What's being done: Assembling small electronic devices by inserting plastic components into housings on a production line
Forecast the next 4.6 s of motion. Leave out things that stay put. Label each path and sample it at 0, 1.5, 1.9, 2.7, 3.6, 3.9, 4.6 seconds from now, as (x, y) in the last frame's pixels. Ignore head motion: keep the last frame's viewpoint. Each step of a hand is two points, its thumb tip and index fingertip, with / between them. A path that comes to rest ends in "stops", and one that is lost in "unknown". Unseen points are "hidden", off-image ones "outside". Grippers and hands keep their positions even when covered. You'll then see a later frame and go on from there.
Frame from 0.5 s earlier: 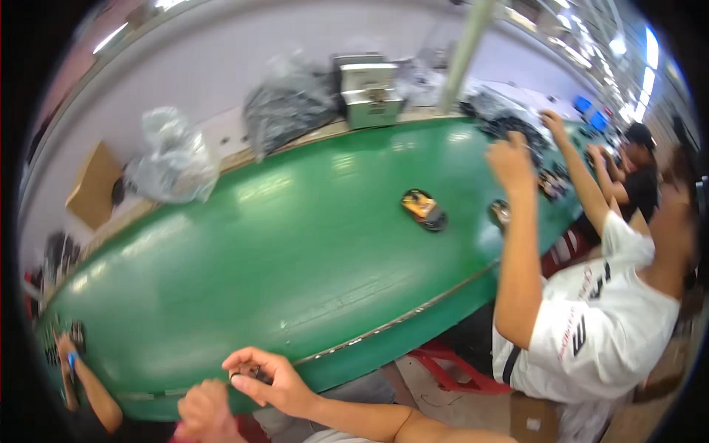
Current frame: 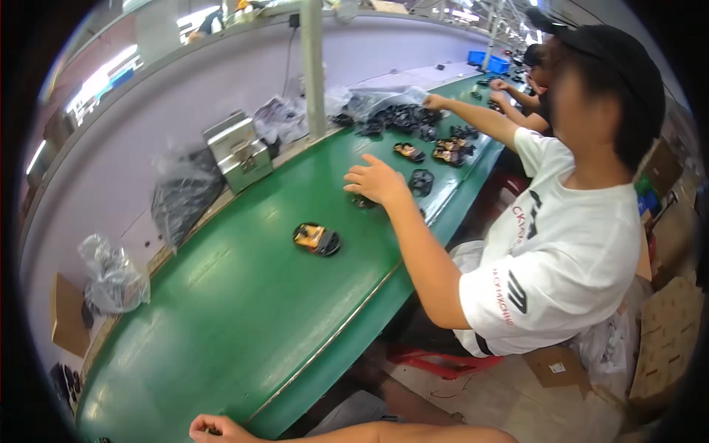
small black plastic wheel: hidden hidden hidden (229, 321) (213, 338) (213, 332) (207, 329)
small black plastic wheel: hidden hidden hidden (203, 338) (179, 356) stops
small black plastic wheel: hidden hidden hidden (212, 335) (204, 358) stops
small black plastic wheel: hidden hidden hidden (218, 344) (198, 364) (198, 364) hidden
left hand: outside (212, 368)/(201, 367) (213, 341)/(208, 339) (231, 343)/(205, 312) (207, 368)/(194, 355) (207, 367)/(193, 353) (214, 368)/(203, 353)
right hand: (191, 424)/(194, 431) (178, 313)/(178, 334) (230, 350)/(197, 323) (232, 331)/(219, 320) (221, 345)/(209, 331) (218, 337)/(208, 326) (213, 335)/(201, 327)

